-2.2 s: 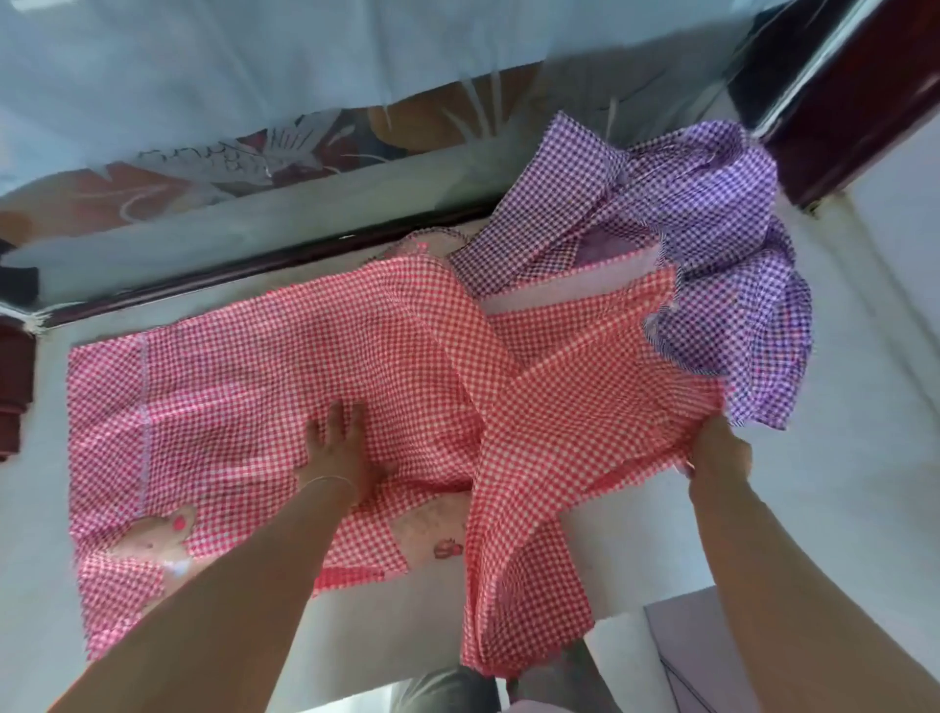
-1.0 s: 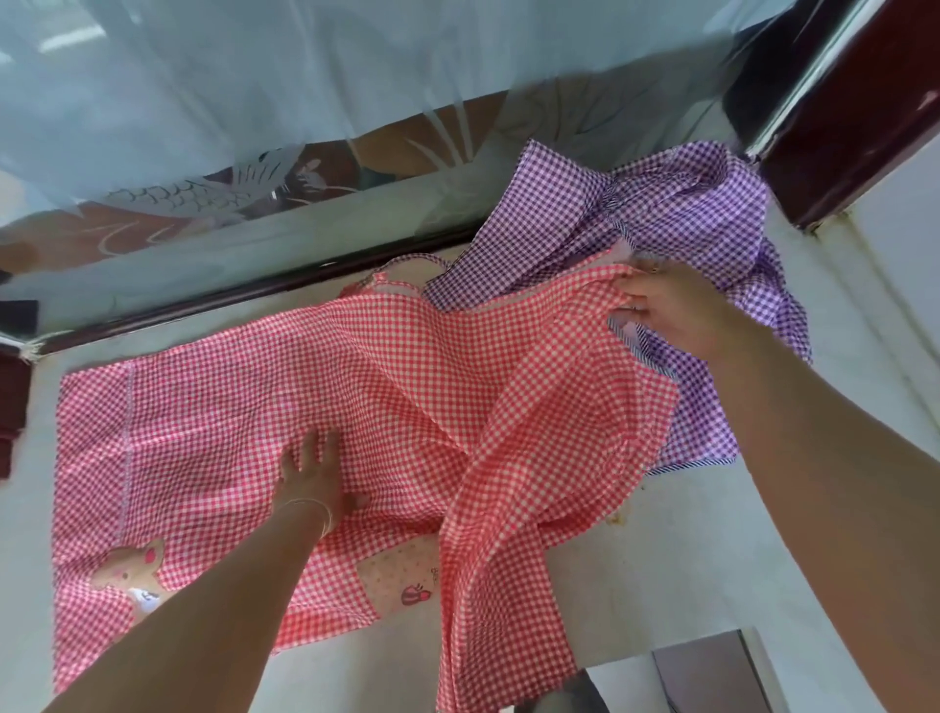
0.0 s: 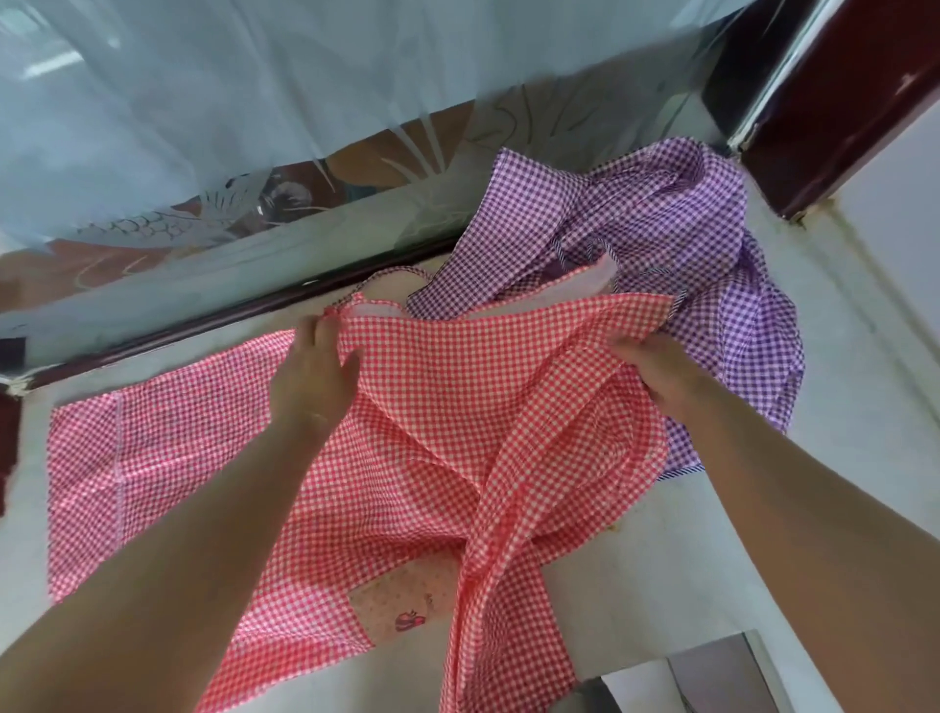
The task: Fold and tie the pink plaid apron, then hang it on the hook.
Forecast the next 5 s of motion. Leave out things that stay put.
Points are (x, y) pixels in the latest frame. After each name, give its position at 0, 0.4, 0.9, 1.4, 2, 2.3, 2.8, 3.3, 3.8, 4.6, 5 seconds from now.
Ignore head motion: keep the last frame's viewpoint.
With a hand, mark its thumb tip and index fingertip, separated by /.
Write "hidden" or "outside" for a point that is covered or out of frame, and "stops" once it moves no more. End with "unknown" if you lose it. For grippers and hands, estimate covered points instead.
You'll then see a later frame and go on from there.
pink plaid apron: (379, 463) (371, 474) (414, 446) (368, 459) (353, 474) (314, 479) (313, 480) (354, 458) (416, 427) (434, 410) (458, 409)
left hand: (359, 348)/(337, 324) (368, 340)/(382, 301) (409, 388)/(395, 357) (542, 569)/(503, 515) (478, 676)/(485, 631) (370, 564)/(393, 579) (232, 384)/(225, 353) (335, 348)/(336, 300) (452, 292)/(461, 283) (487, 285)/(473, 266) (559, 266)/(545, 274)
right hand: (607, 324)/(604, 332) (517, 318)/(551, 360) (674, 309)/(654, 335) (653, 332)/(679, 331) (569, 434)/(580, 445) (532, 362)/(533, 355) (496, 405)/(516, 374) (586, 304)/(567, 284) (549, 293)/(562, 293) (636, 229)/(665, 210) (636, 299)/(645, 287)

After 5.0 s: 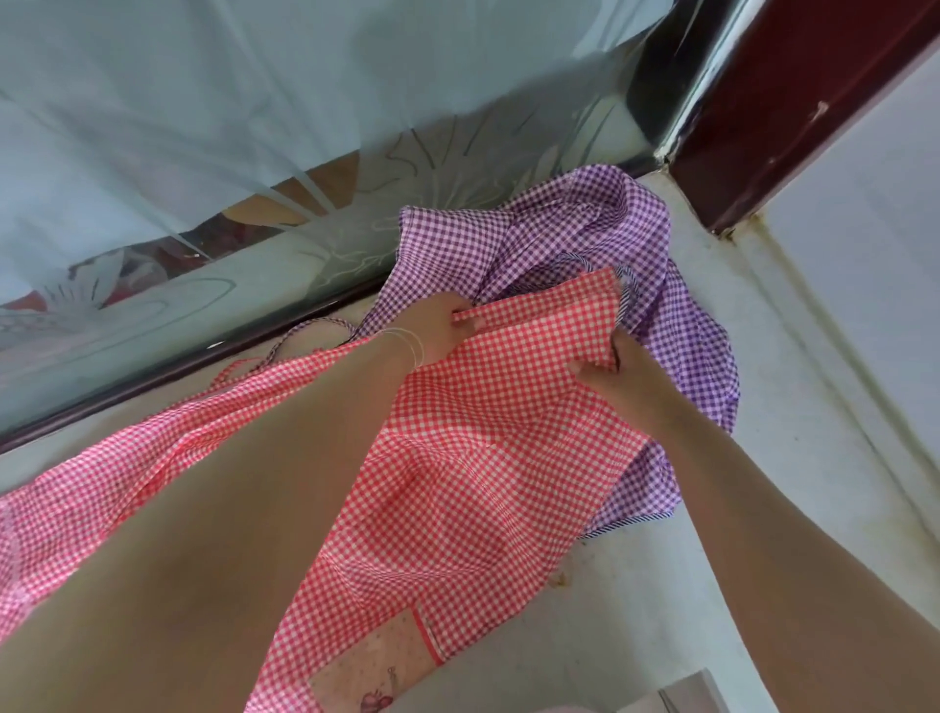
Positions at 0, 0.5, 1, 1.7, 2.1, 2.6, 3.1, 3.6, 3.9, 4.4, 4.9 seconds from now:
pink plaid apron: (385, 492) (396, 489) (322, 517) (329, 528) (324, 522) (314, 603) (332, 552) (316, 556) (301, 565) (263, 595) (257, 590)
left hand: (482, 317)/(471, 324) (442, 281)/(438, 251) (444, 538)/(422, 490) (408, 694)/(395, 612) (345, 620)/(347, 602) (222, 598)/(234, 583) (192, 560)/(196, 493) (131, 567)/(158, 523) (115, 562)/(144, 537) outside outside
right hand: (563, 358)/(574, 335) (618, 402)/(637, 387) (527, 469)/(510, 443) (466, 671)/(429, 581) (464, 578)/(463, 552) (456, 508)/(464, 496) (408, 448)/(429, 424) (356, 479)/(357, 472) (274, 492)/(282, 476) (207, 511)/(235, 501) (203, 493)/(228, 470)

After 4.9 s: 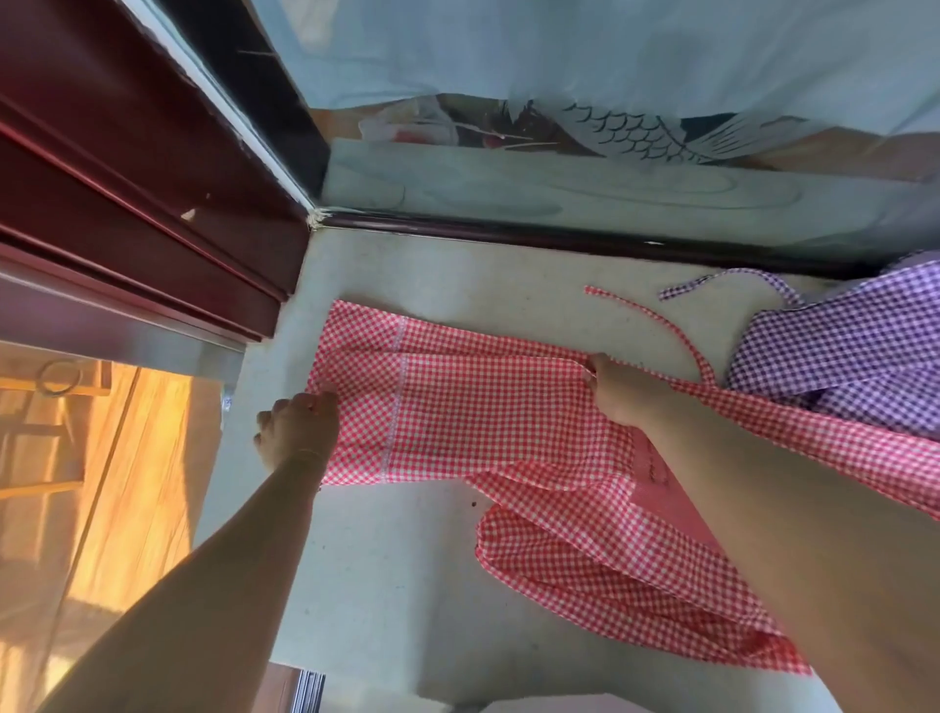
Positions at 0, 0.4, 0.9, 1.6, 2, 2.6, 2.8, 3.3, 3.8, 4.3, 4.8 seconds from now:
pink plaid apron: (617, 485) (622, 484) (614, 494) (610, 490) (609, 498) (590, 495) (603, 503) (614, 498) (632, 496) (662, 499) (624, 493)
left hand: (324, 384)/(317, 414) (326, 359)/(317, 386) (298, 411)/(289, 416) (322, 384)/(280, 387) (299, 406)/(279, 424) (484, 452)/(477, 390) (582, 488)/(612, 432) (594, 507)/(617, 421) (698, 489)/(693, 427) (764, 573)/(707, 569) (734, 635)/(725, 588)
right hand: (588, 371)/(596, 361) (588, 372)/(603, 358) (566, 389)/(578, 378) (556, 379)/(591, 357) (588, 426)/(630, 396) (630, 414)/(628, 389) (634, 439)/(639, 389) (924, 471)/outside outside (877, 554)/(824, 530) (896, 615)/(786, 578)

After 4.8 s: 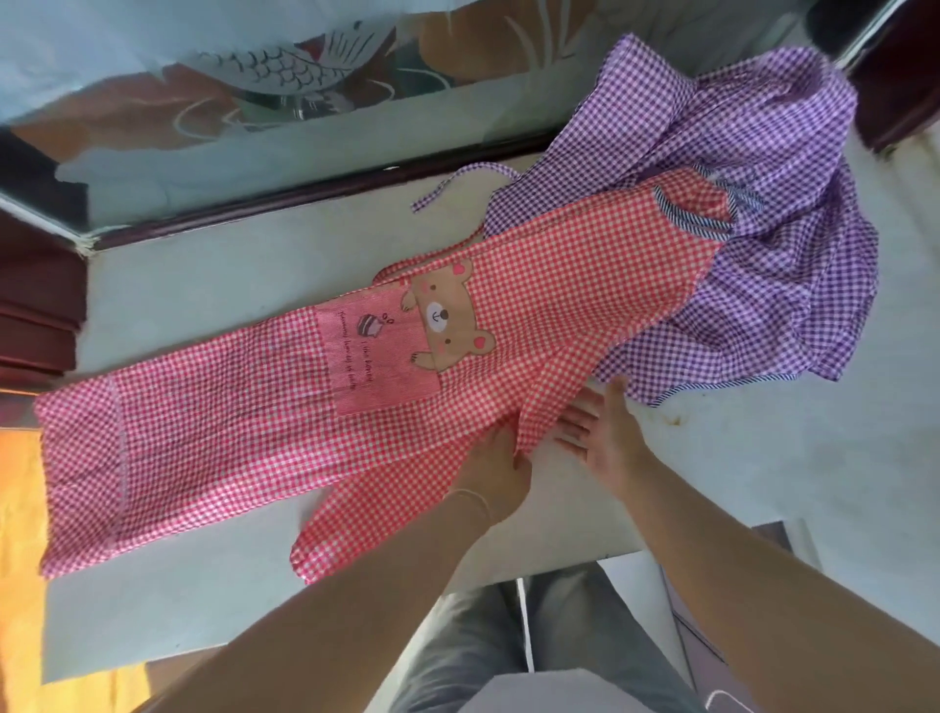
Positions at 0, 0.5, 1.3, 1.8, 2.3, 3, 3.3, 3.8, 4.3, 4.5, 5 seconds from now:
pink plaid apron: (404, 368) (398, 370) (402, 372) (406, 371) (400, 361) (422, 369) (427, 375) (430, 370) (432, 372) (434, 369) (424, 374)
left hand: (520, 444)/(516, 415) (568, 456)/(534, 443) (554, 535)/(545, 521) (442, 402)/(463, 408) (368, 364)/(335, 373) (347, 398)/(362, 395) (342, 438)/(339, 442) (523, 413)/(516, 387) (526, 426)/(489, 370) (510, 397)/(471, 358) (366, 392)/(330, 359)
right hand: (615, 372)/(563, 390) (626, 393)/(563, 414) (583, 410)/(583, 374) (594, 359)/(599, 366) (566, 356)/(586, 337) (601, 395)/(587, 332) (602, 334)/(604, 304) (660, 337)/(651, 303) (648, 275)/(671, 294) (622, 275)/(622, 272) (503, 422)/(502, 346)

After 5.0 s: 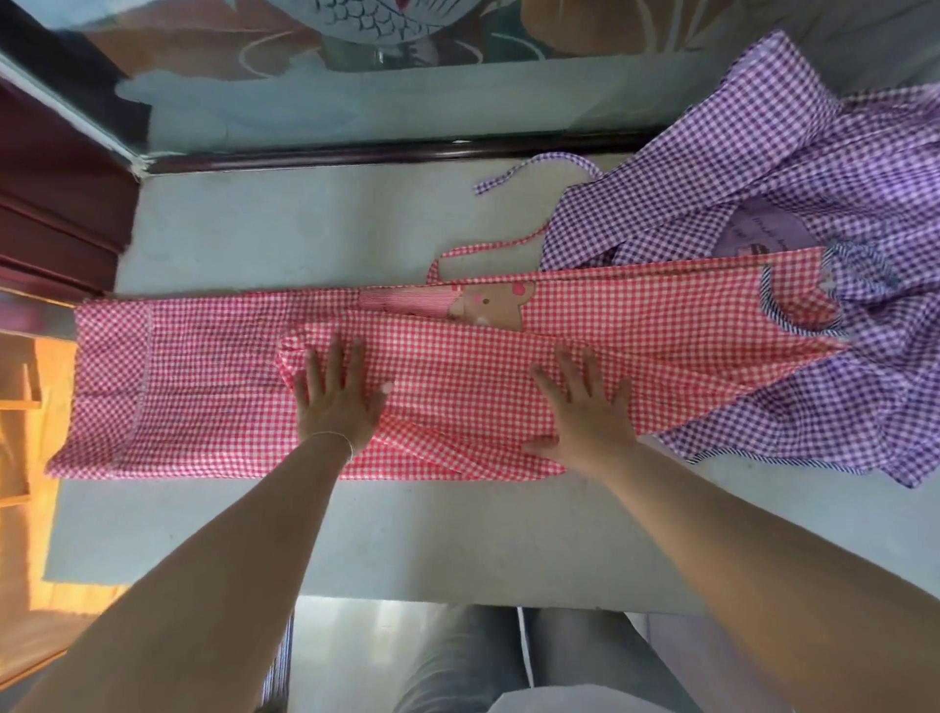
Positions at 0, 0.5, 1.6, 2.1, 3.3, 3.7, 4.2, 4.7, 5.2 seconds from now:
pink plaid apron: (448, 375) (435, 380) (421, 378) (420, 380) (423, 367) (452, 358) (489, 358) (505, 356) (505, 358)
left hand: (385, 380)/(355, 338) (419, 293)/(391, 272) (405, 178)/(412, 202) (443, 308)/(433, 295) (649, 356)/(659, 284) (698, 286)/(682, 275) (719, 320)/(691, 286) (746, 343)/(748, 293) (750, 334)/(748, 280)
right hand: (519, 444)/(536, 362) (471, 321)/(494, 249) (493, 349)/(502, 332) (433, 315)/(450, 289) (771, 299)/(796, 283) (752, 340)/(775, 312) (811, 333)/(829, 323) (801, 270)/(769, 280) outside

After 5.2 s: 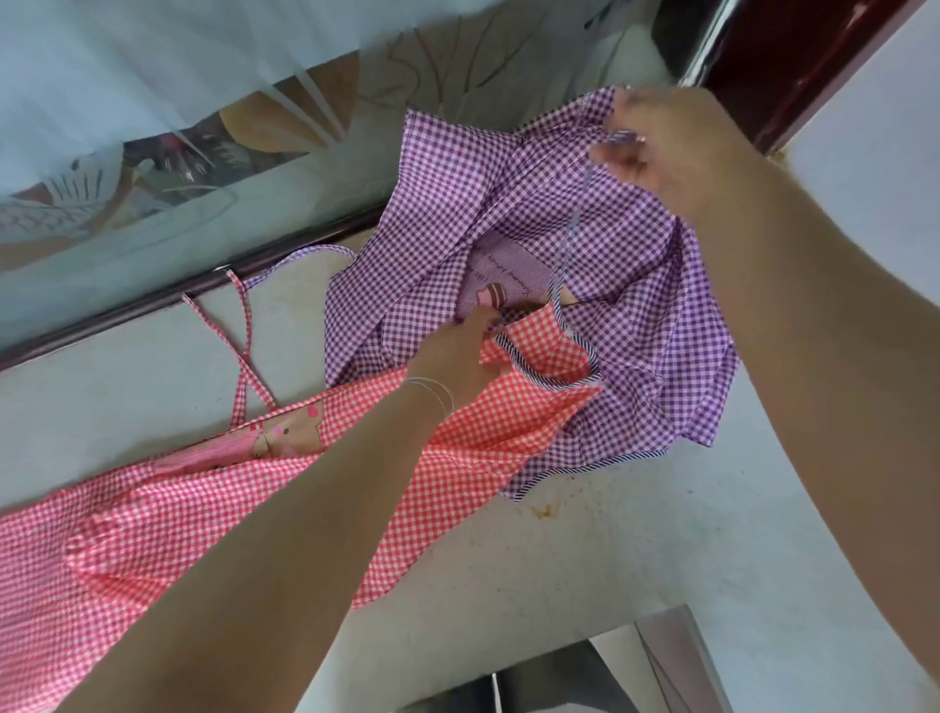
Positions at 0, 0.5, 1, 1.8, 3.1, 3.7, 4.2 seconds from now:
pink plaid apron: (250, 500) (252, 521) (270, 518) (205, 549) (237, 529) (252, 522) (268, 516)
left hand: (509, 367)/(495, 317) (430, 458)/(413, 411) (206, 556)/(161, 551) outside (194, 645)/(171, 575) (145, 529)/(161, 515) (189, 499)/(194, 510)
right hand: (611, 96)/(605, 111) (434, 425)/(435, 424) (291, 532)/(284, 524) (115, 619)/(107, 565) (342, 594)/(315, 539) (298, 483)/(318, 454) (300, 461)/(305, 440)

